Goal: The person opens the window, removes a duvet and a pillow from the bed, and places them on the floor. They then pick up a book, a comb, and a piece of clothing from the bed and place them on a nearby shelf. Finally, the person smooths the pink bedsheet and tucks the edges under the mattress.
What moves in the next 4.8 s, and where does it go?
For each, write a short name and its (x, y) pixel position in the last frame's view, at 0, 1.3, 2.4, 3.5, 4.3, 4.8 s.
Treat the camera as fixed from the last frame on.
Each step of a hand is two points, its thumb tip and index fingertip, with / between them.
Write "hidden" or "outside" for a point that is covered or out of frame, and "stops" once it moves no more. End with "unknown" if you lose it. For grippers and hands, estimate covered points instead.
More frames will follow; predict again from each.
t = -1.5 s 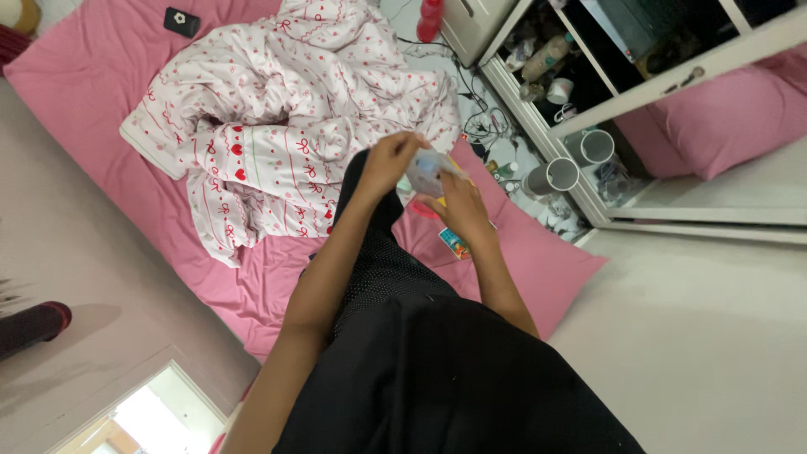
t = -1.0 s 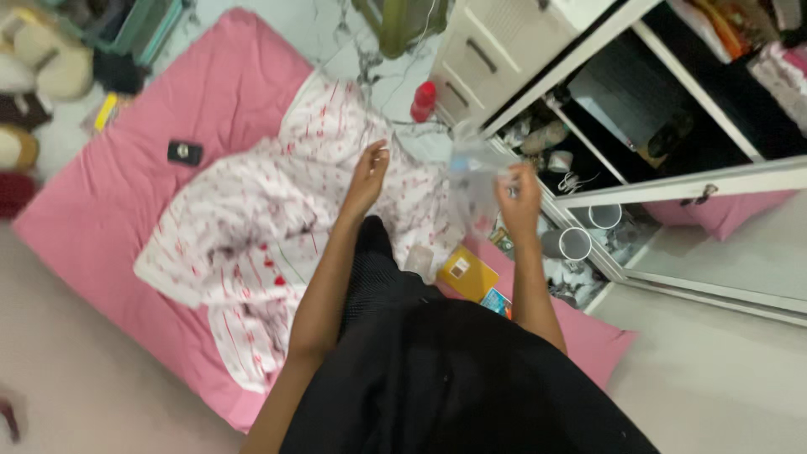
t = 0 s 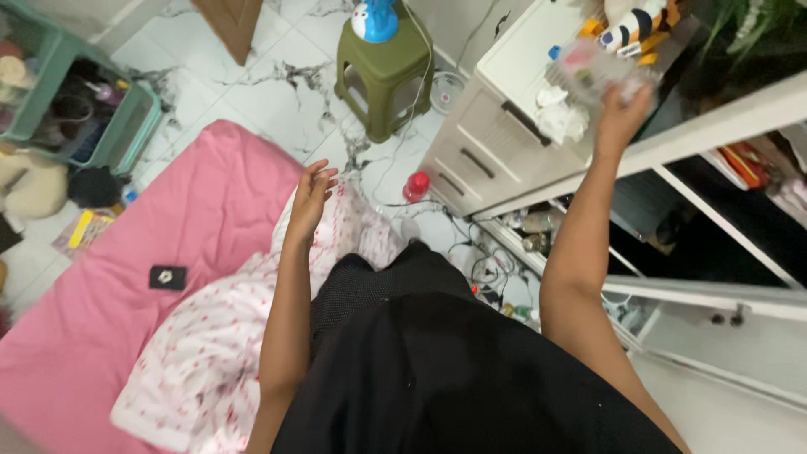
black wallet with white flower: (166, 277) (166, 277) (166, 277) outside (7, 120) hidden
left hand: (322, 177)/(326, 164) (184, 158)/(173, 158) (208, 255)/(217, 270) (112, 125)/(108, 135) (133, 55)/(129, 69) (273, 129)/(286, 148)
right hand: (619, 80)/(631, 74) (216, 42)/(202, 35) (138, 237)/(135, 236) outside (60, 79)/(66, 86) (174, 144)/(176, 157)

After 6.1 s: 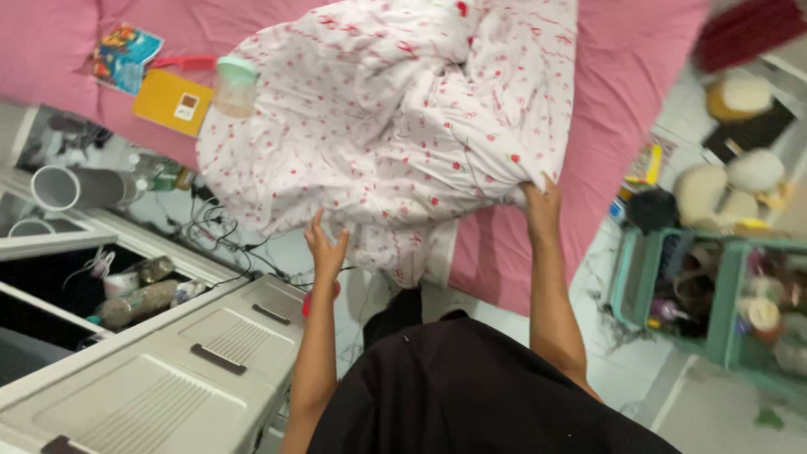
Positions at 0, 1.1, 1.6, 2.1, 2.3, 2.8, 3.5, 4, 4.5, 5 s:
white duvet with red pattern: (397, 126) outside outside outside (563, 333) stops
left hand: (348, 232)/(319, 211) outside/(797, 453) unknown
right hand: (526, 184)/(521, 172) outside outside outside outside outside outside outside outside outside

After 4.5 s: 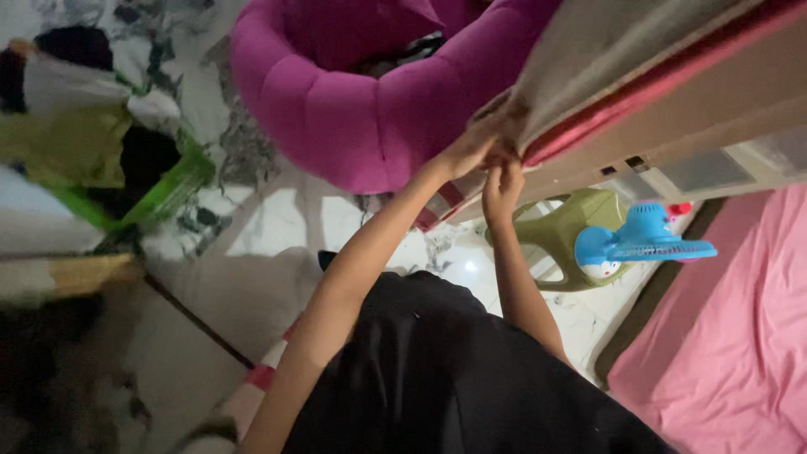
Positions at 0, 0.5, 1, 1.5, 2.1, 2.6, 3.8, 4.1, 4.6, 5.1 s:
brown stick broom: hidden hidden hidden outside (585, 28) (444, 50) (609, 448) (705, 438) outside outside
left hand: (506, 115)/(530, 111) (377, 29)/(410, 59) (387, 20)/(411, 47) outside/(457, 11) (411, 32)/(426, 55) (350, 119)/(368, 90) outside/(585, 449) (660, 422)/(683, 389) (761, 392)/(785, 377) outside
right hand: (497, 157)/(496, 145) (476, 116)/(495, 102) (486, 75)/(506, 74) (542, 62)/(554, 32) (530, 84)/(530, 86) (417, 75)/(422, 77) (474, 428)/(483, 422) (584, 418)/(583, 424) outside outside

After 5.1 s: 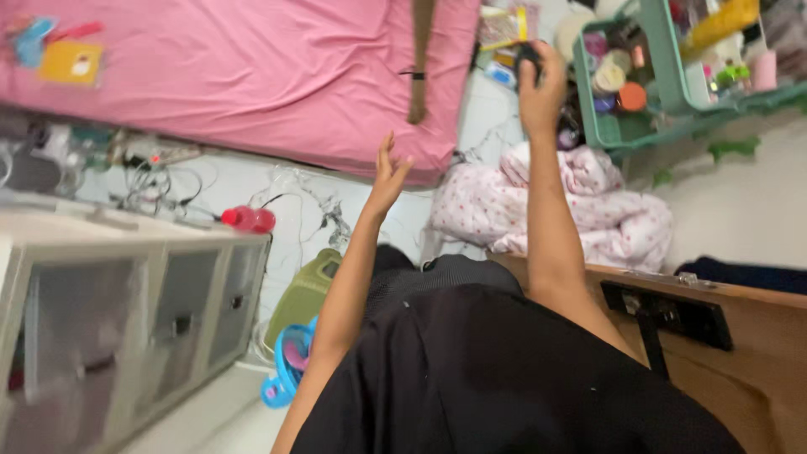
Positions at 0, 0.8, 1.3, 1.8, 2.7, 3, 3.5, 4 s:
wooden panel door: (712, 366) (595, 395) (467, 382) outside outside stops
left hand: (412, 163)/(390, 135) (481, 140)/(500, 125) (460, 195)/(478, 197) (446, 229)/(474, 232) (447, 184)/(467, 163) (344, 57)/(344, 33) (184, 72)/(172, 67) (164, 147)/(165, 153)
right hand: (530, 69)/(542, 52) (588, 283)/(598, 291) (526, 337)/(535, 350) unknown

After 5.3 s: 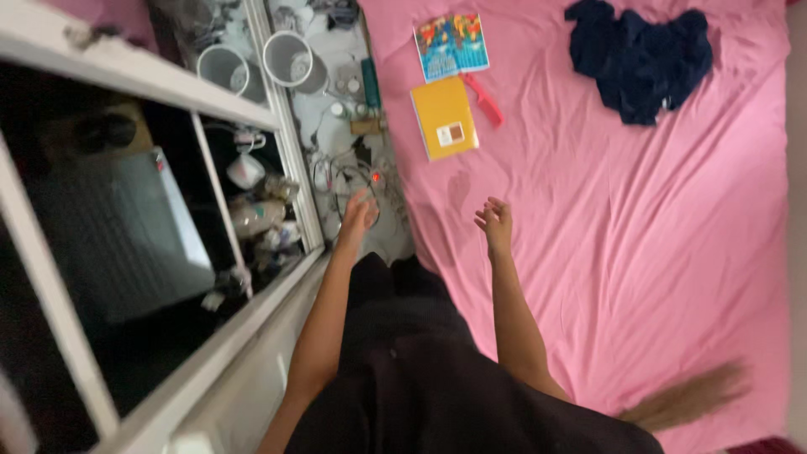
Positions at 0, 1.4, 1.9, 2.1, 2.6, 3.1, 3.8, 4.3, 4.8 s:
blue illustrated kanji book: (451, 45) (452, 39) (454, 31) (431, 49) (432, 132) (393, 120) hidden hidden hidden
yellow notebook: (444, 117) (444, 117) (444, 117) (444, 117) (444, 117) (444, 114) (337, 131) (240, 202) (171, 154)
left hand: (365, 202)/(365, 190) (392, 98)/(393, 88) (385, 98)/(382, 81) (408, 86)/(398, 47) (424, 130)/(425, 127) (380, 116)/(379, 111) (328, 162)/(336, 151) (220, 226)/(224, 210) (140, 179)/(141, 176)
right hand: (488, 206)/(490, 201) (456, 58)/(462, 62) (455, 44)/(459, 50) (447, 66)/(454, 60) (431, 102)/(438, 98) (442, 113)/(467, 97) (337, 173)/(328, 143) (255, 206)/(256, 166) (144, 154)/(148, 152)

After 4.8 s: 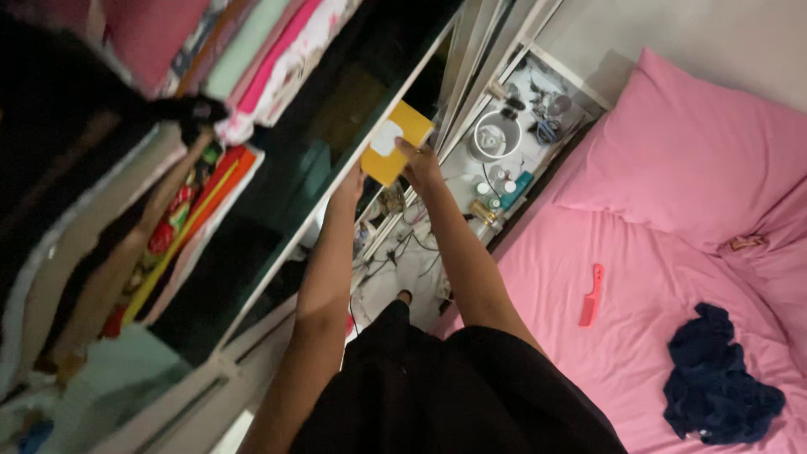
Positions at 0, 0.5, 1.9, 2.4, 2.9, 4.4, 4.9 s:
yellow notebook: (396, 143) (411, 105) hidden hidden hidden hidden hidden
pink comb: (591, 295) (591, 295) (591, 306) (590, 297) (584, 306) outside outside
navy blue garment: (716, 381) (716, 381) (716, 381) (697, 375) (722, 431) outside outside
left hand: (366, 143)/(363, 136) (382, 102)/(361, 102) (592, 298)/(616, 293) (585, 290)/(599, 285) (577, 316)/(570, 314) outside outside
right hand: (400, 143)/(398, 140) (485, 217)/(482, 211) (593, 321)/(607, 321) (675, 352)/(675, 354) (617, 423)/(607, 422) outside outside

